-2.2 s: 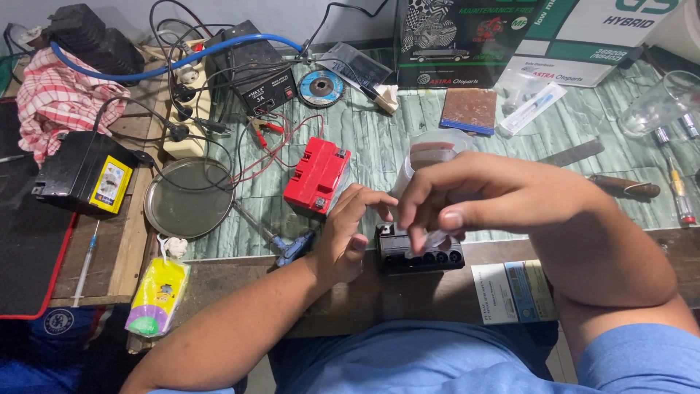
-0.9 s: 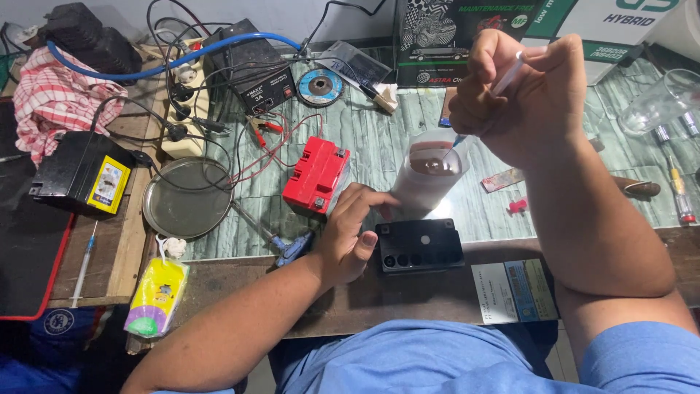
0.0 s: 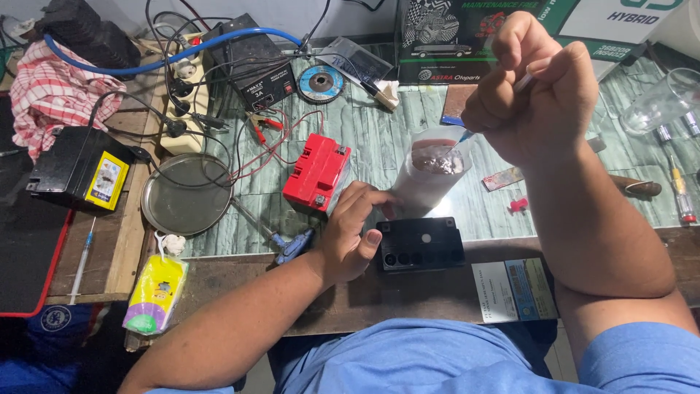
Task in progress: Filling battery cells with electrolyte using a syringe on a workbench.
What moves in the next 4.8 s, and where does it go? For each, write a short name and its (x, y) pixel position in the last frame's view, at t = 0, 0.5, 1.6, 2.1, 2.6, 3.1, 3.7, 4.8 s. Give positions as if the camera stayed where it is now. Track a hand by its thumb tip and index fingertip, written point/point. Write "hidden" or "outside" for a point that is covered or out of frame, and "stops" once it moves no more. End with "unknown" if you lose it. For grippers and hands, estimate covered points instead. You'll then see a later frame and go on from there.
clear syringe with blue needle hub: (495, 108) (484, 118) (510, 138) (458, 220) (410, 231) (389, 252) (392, 254) hidden
left hand: (376, 232)/(398, 207) (376, 231)/(397, 210) (370, 224)/(396, 202) (364, 217)/(392, 198) (353, 224)/(390, 213) (354, 226)/(386, 219) (382, 277)/(393, 246) (404, 254)/(411, 245)
right hand: (534, 72)/(513, 67) (521, 84)/(513, 67) (590, 115)/(597, 107) (509, 217)/(492, 225) (417, 242)/(384, 245) (401, 251)/(382, 256) (407, 257)/(374, 250) (401, 239)/(391, 246)

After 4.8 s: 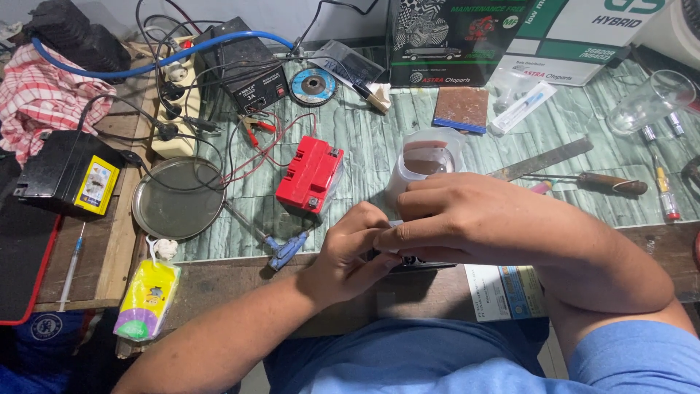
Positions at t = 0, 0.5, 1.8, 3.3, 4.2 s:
right hand: (396, 242)/(386, 249) (399, 245)/(389, 252) (411, 252)/(416, 248) (410, 259)/(397, 248) (421, 248)/(404, 239)

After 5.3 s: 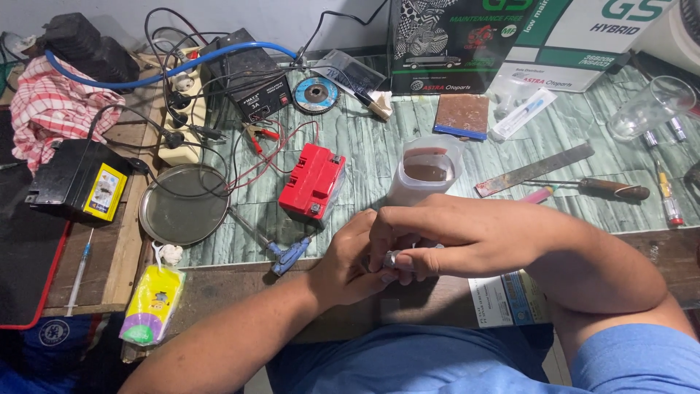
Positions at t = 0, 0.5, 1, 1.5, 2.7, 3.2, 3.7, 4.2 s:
clear syringe with blue needle hub: (390, 259) (450, 195) (497, 123) (469, 122) (466, 131) (465, 134) (457, 196) (416, 248)
left hand: (395, 272)/(375, 265) (356, 272)/(377, 207) (357, 265)/(376, 204) (359, 265)/(364, 197) (363, 244)/(383, 204) (365, 243)/(386, 210) stops
right hand: (399, 261)/(391, 270) (478, 156)/(448, 180) (547, 68)/(522, 79) (510, 84)/(501, 68) (496, 108)/(507, 73) (498, 109)/(503, 76) (495, 179)/(495, 148) (435, 240)/(430, 219)

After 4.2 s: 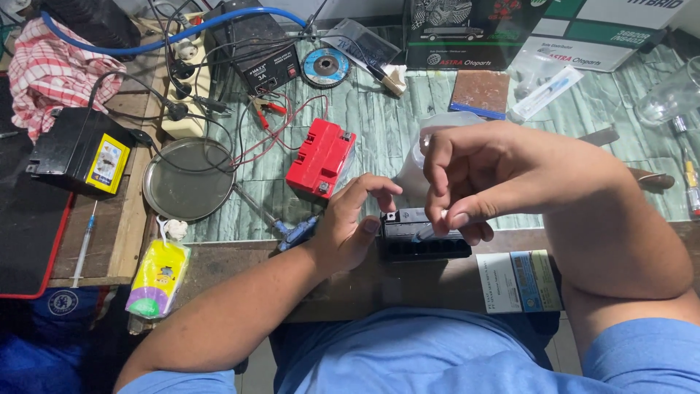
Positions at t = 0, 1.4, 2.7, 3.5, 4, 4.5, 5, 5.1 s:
clear syringe with blue needle hub: (431, 229) (402, 247) (401, 242) (401, 240) (409, 241) stops
left hand: (374, 219)/(398, 193) (405, 259)/(407, 238) (410, 247)/(416, 243) (411, 244)/(419, 239) (414, 245)/(421, 234) stops
right hand: (452, 221)/(448, 199) (409, 255)/(399, 250) (419, 242)/(407, 235) (426, 243)/(431, 238) (434, 244)/(429, 231) (437, 248)/(417, 230) stops

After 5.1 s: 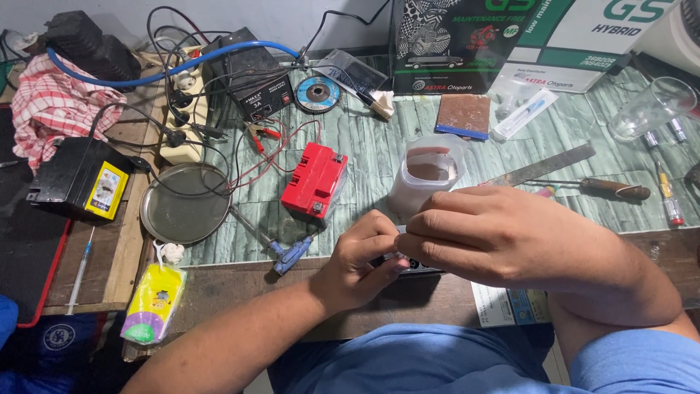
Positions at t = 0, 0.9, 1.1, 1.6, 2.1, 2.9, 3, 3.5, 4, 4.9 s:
clear syringe with blue needle hub: (401, 256) (400, 257) (399, 258) (401, 262) (394, 264) (527, 148) (545, 127) (503, 126) (486, 134) (481, 143)
left hand: (405, 261)/(412, 250) (405, 263)/(411, 250) (404, 263)/(411, 250) (401, 270)/(405, 263) (400, 272)/(383, 269) (372, 269)/(394, 244) (372, 267)/(391, 245) (373, 264)/(390, 247) (376, 261)/(392, 247) (368, 263)/(393, 245)
right hand: (429, 261)/(405, 244) (427, 259)/(403, 245) (427, 258)/(408, 251) (409, 265)/(406, 268) (401, 268)/(382, 271) (623, 110)/(547, 104) (638, 85)/(564, 77) (562, 99)/(523, 82) (531, 115)/(516, 90) (519, 124)/(523, 96)

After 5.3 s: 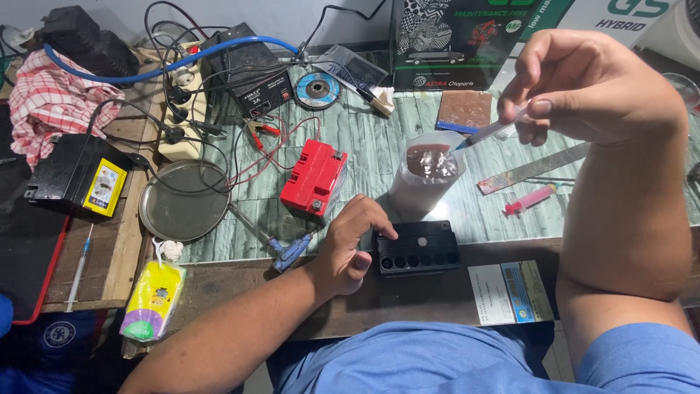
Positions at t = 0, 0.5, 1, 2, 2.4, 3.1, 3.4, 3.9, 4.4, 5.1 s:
clear syringe with blue needle hub: (489, 130) (458, 210) (415, 242) (396, 252) (394, 254) (393, 250) (393, 249) (396, 249) (402, 249) (406, 248)
left hand: (361, 256)/(393, 238) (355, 237)/(391, 230) (347, 230)/(387, 221) (367, 246)/(392, 238) (391, 264)/(394, 242) (393, 257)/(404, 247) (396, 253)/(402, 245) (401, 257)/(408, 244) stops
right hand: (530, 111)/(530, 83) (494, 201)/(491, 181) (435, 239)/(430, 225) (406, 263)/(400, 253) (401, 260)/(389, 256) (410, 261)/(383, 249) (413, 247)/(406, 245) (416, 259)/(404, 246) (425, 257)/(412, 242) (438, 249)/(408, 232)

